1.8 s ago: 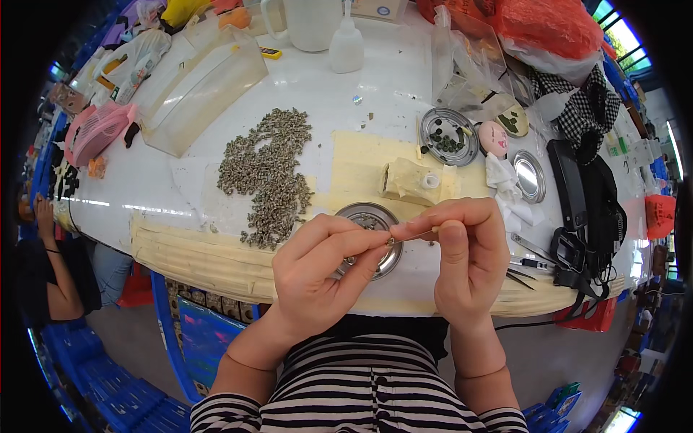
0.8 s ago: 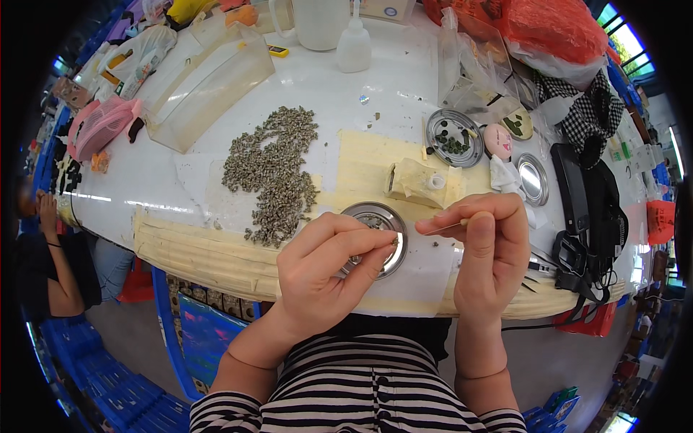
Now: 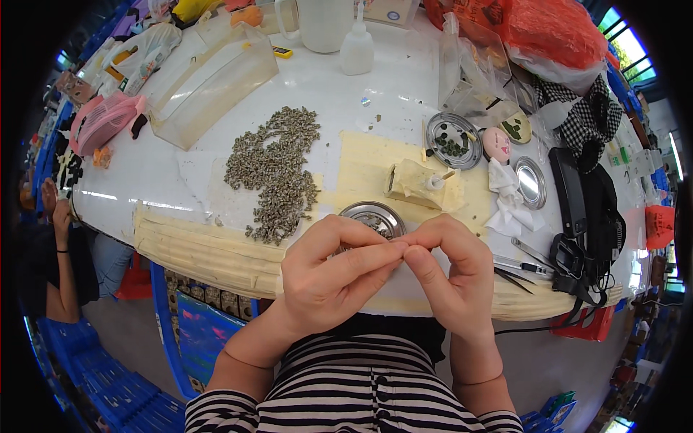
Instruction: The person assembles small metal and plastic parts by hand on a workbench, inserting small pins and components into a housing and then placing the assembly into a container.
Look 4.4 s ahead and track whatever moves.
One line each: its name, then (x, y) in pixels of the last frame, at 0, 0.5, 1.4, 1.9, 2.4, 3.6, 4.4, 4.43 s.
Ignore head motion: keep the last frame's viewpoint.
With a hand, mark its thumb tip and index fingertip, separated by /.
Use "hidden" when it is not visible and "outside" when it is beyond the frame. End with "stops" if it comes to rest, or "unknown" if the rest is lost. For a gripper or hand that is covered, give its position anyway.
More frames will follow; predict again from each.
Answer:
left hand: (390, 261)/(398, 248) (382, 248)/(387, 234) (387, 261)/(398, 249) (385, 257)/(393, 240) (385, 253)/(391, 236) (386, 259)/(397, 241) stops
right hand: (401, 252)/(398, 244) (395, 259)/(401, 237) (393, 268)/(396, 252) stops

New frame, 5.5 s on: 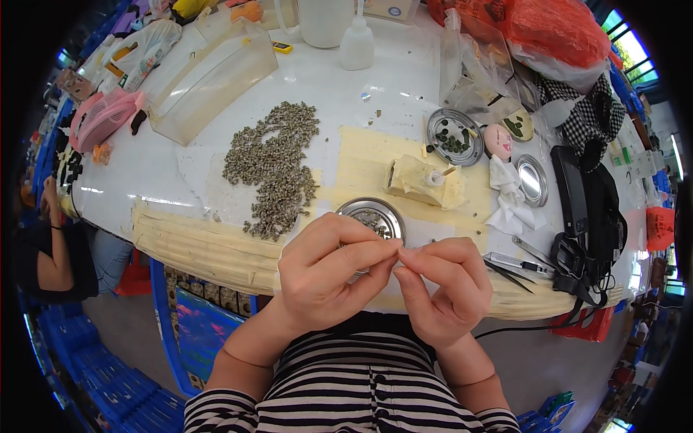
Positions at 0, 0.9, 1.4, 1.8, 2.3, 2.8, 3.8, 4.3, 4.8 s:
right hand: (392, 267)/(407, 252) (397, 259)/(406, 242) (398, 259)/(409, 248) (398, 257)/(403, 247) (403, 255)/(399, 255) (401, 255)/(399, 253) (410, 257)/(409, 241) (406, 258)/(400, 247) (414, 258)/(408, 249)

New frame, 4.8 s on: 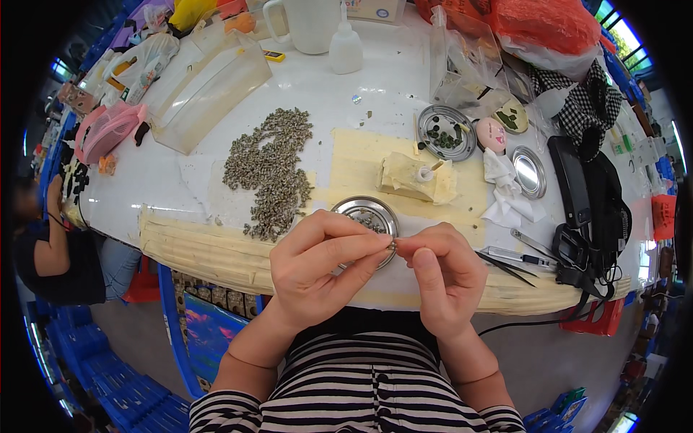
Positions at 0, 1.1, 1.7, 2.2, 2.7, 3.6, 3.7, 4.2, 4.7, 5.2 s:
needle applicator with tan handle: (434, 168) (448, 173) (422, 230) (422, 232) (420, 233) (421, 233) (435, 228) (431, 172) stops
right hand: (408, 253)/(401, 244) (459, 177)/(471, 175) (447, 228)/(438, 214) (444, 230)/(438, 217) (440, 231)/(436, 218) (448, 230)/(442, 217) (462, 225)/(455, 212) (443, 174)/(453, 162) (385, 252)/(393, 247) (387, 254)/(392, 239)

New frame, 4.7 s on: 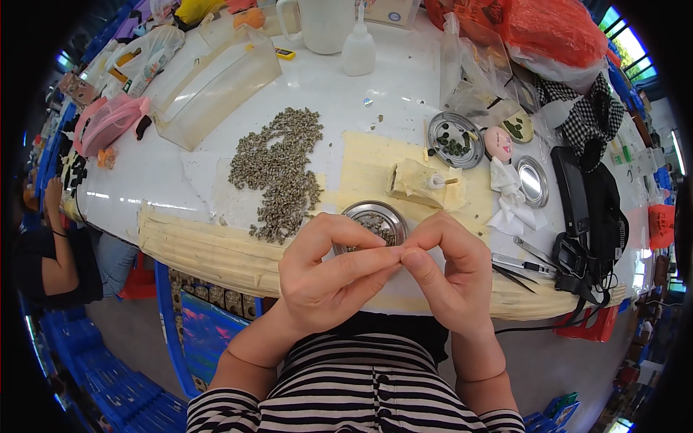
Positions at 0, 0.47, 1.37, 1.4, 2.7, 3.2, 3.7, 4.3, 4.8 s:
left hand: (390, 265)/(400, 250) (386, 253)/(390, 236) (394, 266)/(403, 251) (394, 266)/(403, 251) (391, 262)/(399, 250) (393, 264)/(402, 251) (387, 266)/(394, 250) (388, 258)/(392, 245) (385, 253)/(389, 241)
right hand: (396, 257)/(403, 253) (398, 260)/(404, 245) (408, 253)/(405, 253) (408, 254)/(404, 253) (401, 261)/(408, 254) (408, 255)/(407, 255) (401, 261)/(394, 255) (406, 254)/(410, 247) (444, 234)/(450, 218)

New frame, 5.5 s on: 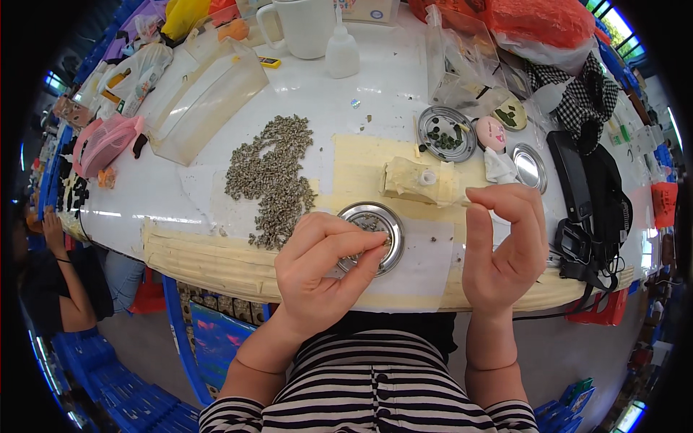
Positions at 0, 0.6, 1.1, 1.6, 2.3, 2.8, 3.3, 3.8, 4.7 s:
small metal part assembly: (387, 242) (390, 245) (389, 245) (388, 246) (387, 246) (388, 258) (388, 246) (397, 265) (396, 251)
needle applicator with tan handle: (456, 204) (423, 240) (422, 240) (422, 239) (454, 170) (439, 178) stops
right hand: (462, 202)/(471, 197) (433, 235)/(429, 225) unknown

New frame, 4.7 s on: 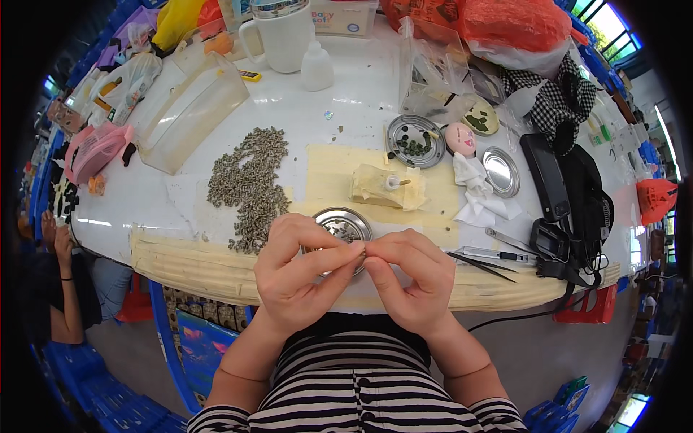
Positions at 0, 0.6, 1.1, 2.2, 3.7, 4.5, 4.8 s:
small metal part assembly: (364, 253) (363, 246) (370, 240) (375, 254) (362, 247) (363, 252) (365, 253)
left hand: (354, 258)/(359, 247) (356, 252)/(359, 242) (361, 246)/(364, 238) (366, 261)/(369, 250) (353, 256)/(355, 245) stops
right hand: (362, 260)/(364, 246) (364, 248)/(374, 245) (373, 239)/(374, 237) (374, 260)/(373, 248) (372, 270)/(371, 242) (371, 277)/(364, 241) (378, 275)/(363, 244)

